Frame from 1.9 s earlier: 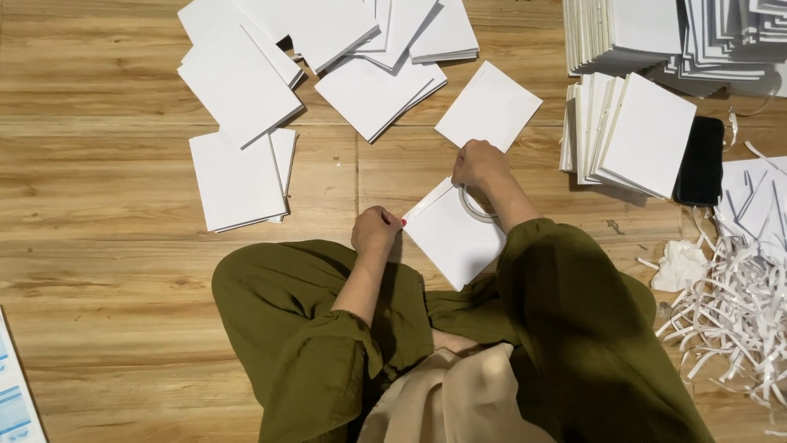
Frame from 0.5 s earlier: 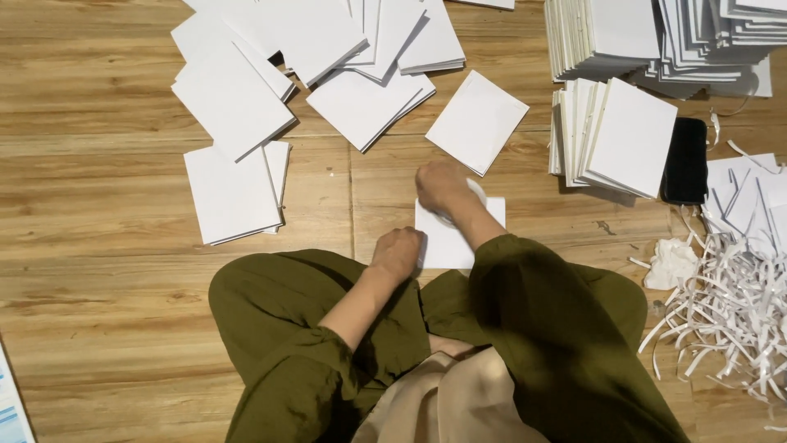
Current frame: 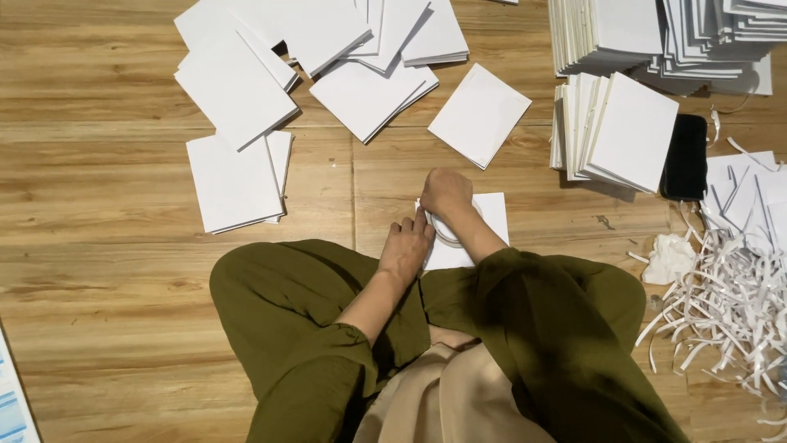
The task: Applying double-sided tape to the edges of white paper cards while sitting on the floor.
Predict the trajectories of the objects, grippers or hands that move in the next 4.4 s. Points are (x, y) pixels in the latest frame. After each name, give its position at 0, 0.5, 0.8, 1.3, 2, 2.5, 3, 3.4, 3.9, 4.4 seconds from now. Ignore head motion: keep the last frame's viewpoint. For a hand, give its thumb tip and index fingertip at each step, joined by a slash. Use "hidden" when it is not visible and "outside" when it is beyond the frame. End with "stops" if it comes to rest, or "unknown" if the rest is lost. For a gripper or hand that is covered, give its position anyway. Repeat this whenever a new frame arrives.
roll of double-sided tape: (453, 224) (458, 235) (458, 233) (460, 235) (518, 233) (528, 239) (526, 233) (526, 233) (527, 233) (517, 228)
left hand: (419, 238)/(423, 228) (421, 237)/(425, 228) (422, 239)/(426, 229) (424, 240)/(428, 229) (422, 239)/(435, 213) (416, 243)/(429, 216) (419, 241)/(428, 217) (421, 241)/(428, 218) (421, 245)/(432, 217) (416, 257)/(425, 223)
right hand: (429, 196)/(430, 198) (435, 206)/(439, 207) (435, 208)/(440, 205) (437, 207)/(456, 200) (496, 211)/(498, 208) (507, 213)/(511, 210) (505, 208)/(510, 207) (505, 207)/(510, 206) (509, 206)/(511, 207) (499, 201)/(500, 199)

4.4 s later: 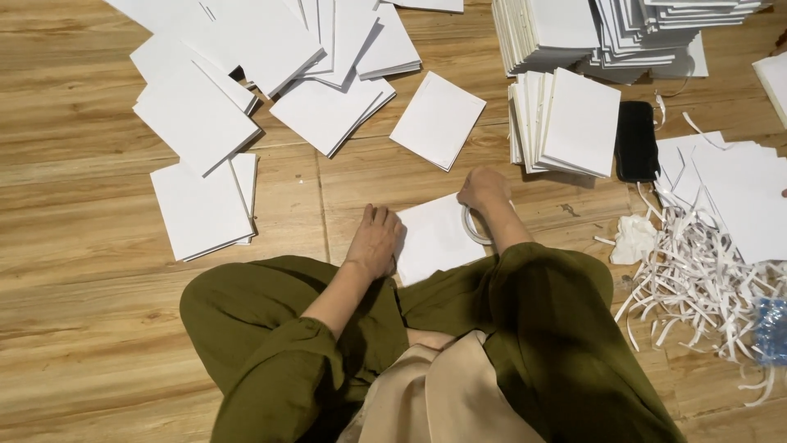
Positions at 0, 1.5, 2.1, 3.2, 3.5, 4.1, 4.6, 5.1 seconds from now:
roll of double-sided tape: (484, 220) (449, 227) (447, 230) (499, 241) (498, 243) (499, 245) (499, 246) (493, 244)
left hand: (388, 257)/(394, 223) (406, 247)/(409, 219) (407, 242)/(418, 211) (406, 246)/(415, 209) (407, 247)/(417, 210) (410, 249)/(419, 209) (411, 248)/(420, 208) (412, 249)/(429, 206)
right hand: (465, 196)/(466, 194) (427, 201)/(434, 200) (431, 206)/(435, 203) (478, 215)/(484, 212) (480, 219)/(486, 218) (478, 218)/(483, 217) (479, 219)/(484, 219) (472, 218)/(482, 217)

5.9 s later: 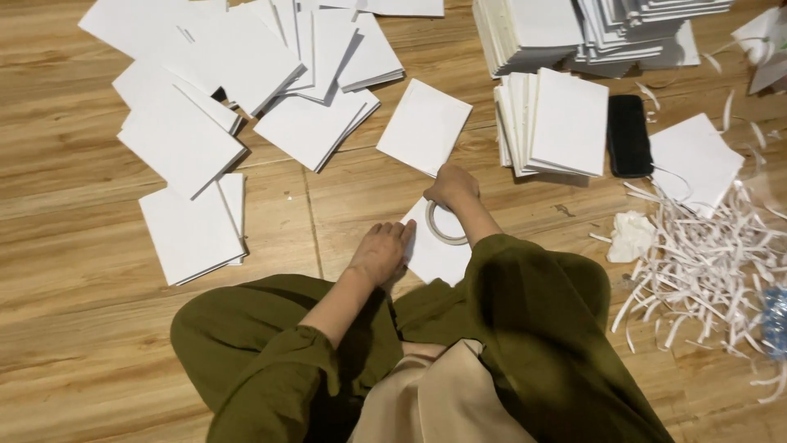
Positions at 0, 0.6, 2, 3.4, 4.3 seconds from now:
white paper card: (443, 241) (437, 248) (415, 247) stops
roll of double-sided tape: (450, 220) (446, 232) (424, 240) (423, 251) (431, 245)
left hand: (404, 257)/(410, 221) (408, 230)/(419, 208) (382, 243)/(387, 215) (387, 257)/(396, 215) (383, 256)/(392, 213)
right hand: (432, 197)/(441, 191) (433, 205)/(443, 205) (401, 204)/(418, 214) (422, 224)/(425, 222) (416, 214)/(425, 218)

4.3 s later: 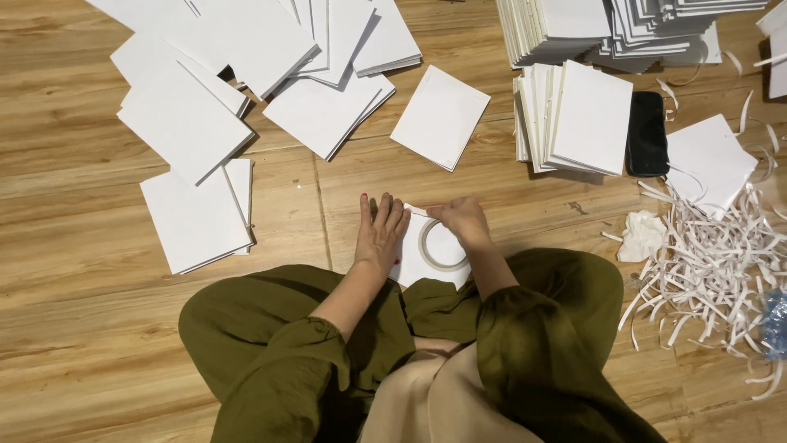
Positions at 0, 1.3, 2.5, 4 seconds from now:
white paper card: (428, 250) (427, 252) (423, 252) (398, 240)
roll of double-sided tape: (444, 245) (436, 252) (440, 262) (473, 260)
left hand: (394, 257)/(405, 212) (395, 258)/(412, 216) (385, 255)/(402, 209) (349, 247)/(366, 203)
right hand: (429, 214)/(438, 217) (433, 221)/(439, 223) (437, 230)/(455, 222) (442, 217)/(447, 213)

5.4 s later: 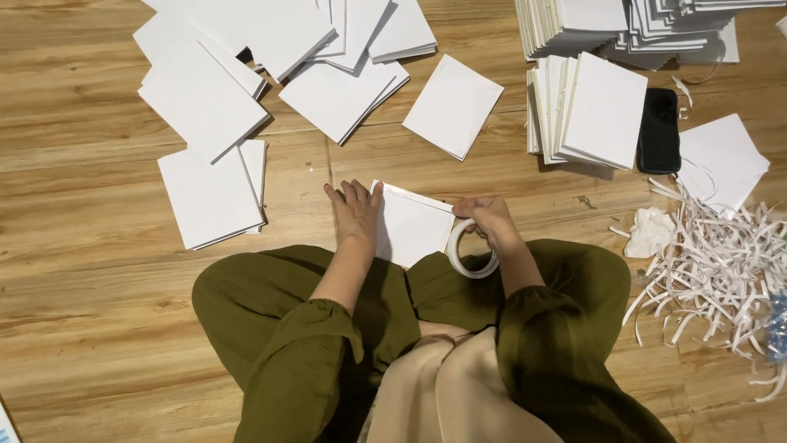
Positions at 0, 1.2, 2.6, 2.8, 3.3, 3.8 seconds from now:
white paper card: (407, 225) (403, 226) (402, 226) (403, 225) (396, 236) (416, 189)
roll of double-sided tape: (472, 249) (464, 245) (525, 217) (525, 236) (522, 237) (527, 211)
left hand: (356, 230)/(378, 187) (372, 239)/(371, 187) (433, 242)/(442, 206) (435, 242)/(445, 202) (399, 232)/(392, 198) (390, 190)/(387, 181)
right hand: (456, 208)/(461, 209) (454, 214)/(460, 216) (525, 168)/(533, 168) (541, 183)/(535, 198) (549, 185)/(541, 195) (525, 186)/(577, 161)

